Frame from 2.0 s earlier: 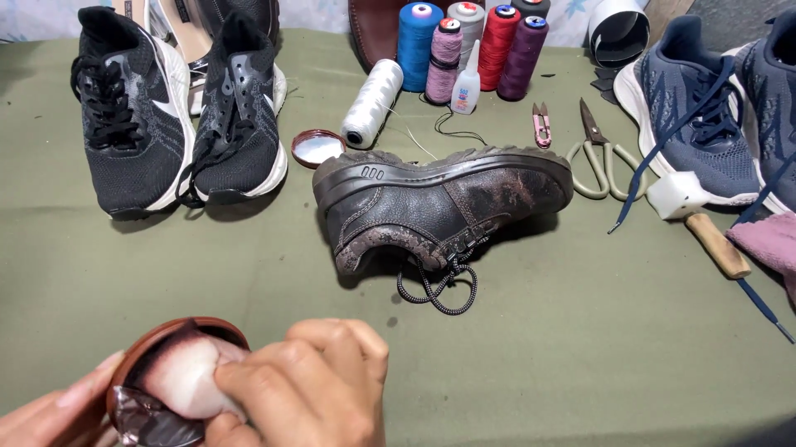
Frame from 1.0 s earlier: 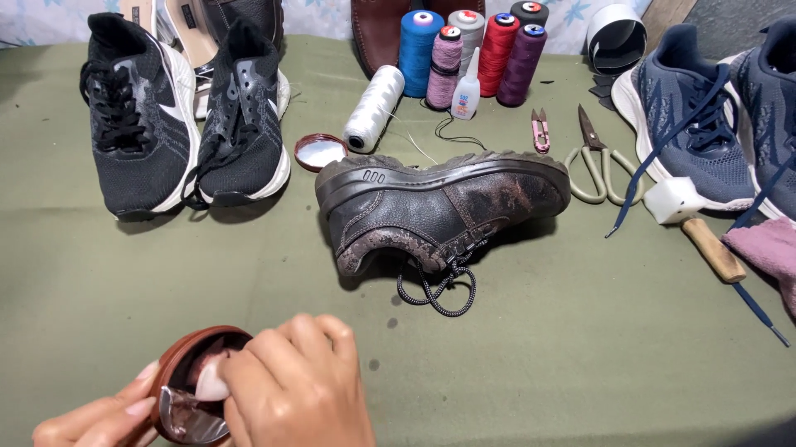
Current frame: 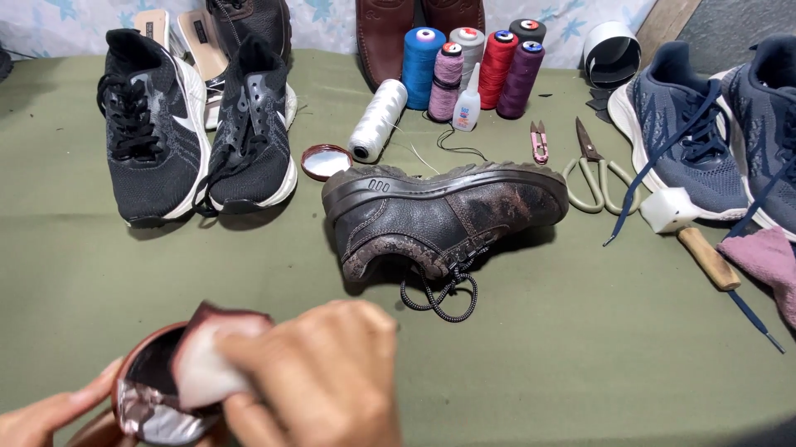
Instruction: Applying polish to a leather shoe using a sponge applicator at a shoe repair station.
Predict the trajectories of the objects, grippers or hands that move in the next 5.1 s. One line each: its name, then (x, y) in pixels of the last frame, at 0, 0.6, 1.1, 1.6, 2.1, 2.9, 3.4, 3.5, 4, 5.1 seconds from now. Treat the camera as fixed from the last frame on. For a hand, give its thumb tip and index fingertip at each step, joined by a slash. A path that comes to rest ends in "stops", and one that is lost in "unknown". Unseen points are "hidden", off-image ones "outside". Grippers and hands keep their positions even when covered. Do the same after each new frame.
round brown shoe polish tin: (170, 385) hidden hidden hidden (9, 308) stops
white polish-stained sponge: (214, 354) (340, 288) (506, 230) (458, 268) (518, 255) (448, 215) (444, 236) stops
right hand: (242, 370)/(236, 344) (349, 313)/(357, 272) (531, 244)/(495, 239) (487, 262)/(440, 245) (549, 253)/(504, 246) (427, 223)/(452, 205) (433, 236)/(450, 223) (435, 234)/(452, 224) (430, 236)/(453, 232) (440, 239)/(467, 226)

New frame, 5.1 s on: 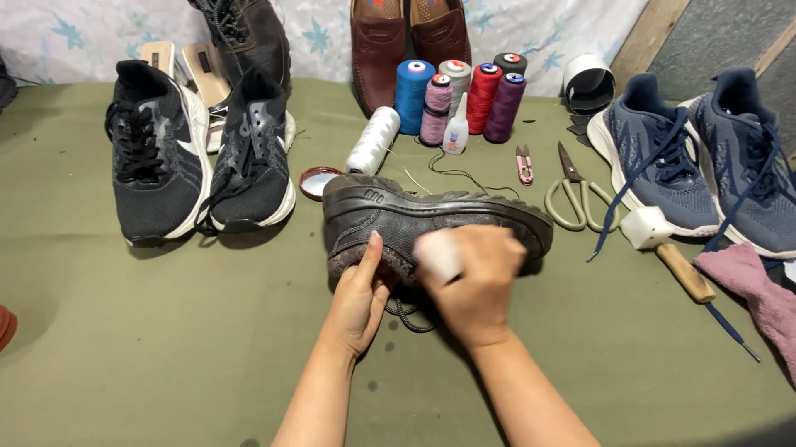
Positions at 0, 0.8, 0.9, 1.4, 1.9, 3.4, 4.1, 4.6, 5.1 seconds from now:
white polish-stained sponge: (437, 255) (423, 251) (419, 268) (430, 253) (426, 256) (421, 262) stops
right hand: (427, 256)/(452, 243) (412, 250)/(421, 236) (408, 261)/(417, 248) (414, 254)/(425, 240) (402, 259)/(415, 243) (401, 265)/(415, 245) (397, 273)/(416, 250) (406, 262)/(427, 238) (405, 268)/(431, 238)

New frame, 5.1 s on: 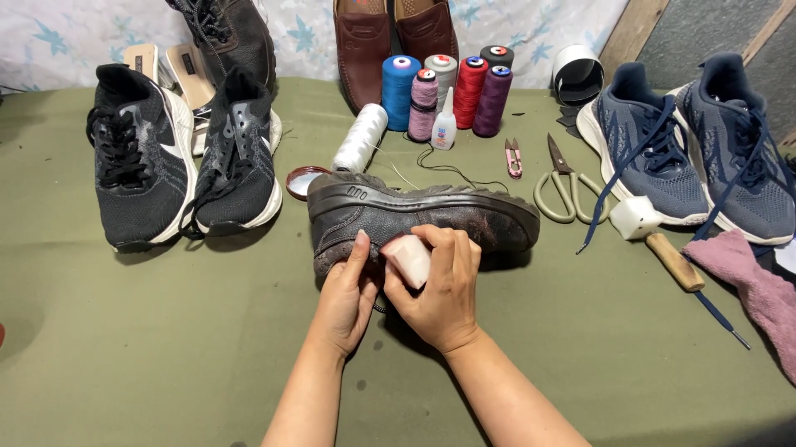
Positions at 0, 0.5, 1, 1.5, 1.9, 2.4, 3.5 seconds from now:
right hand: (391, 265)/(416, 234) (385, 258)/(402, 242) (383, 256)/(405, 241) (384, 254)/(406, 240) (385, 253)/(406, 238) (390, 260)/(407, 251) (388, 255)/(407, 247)

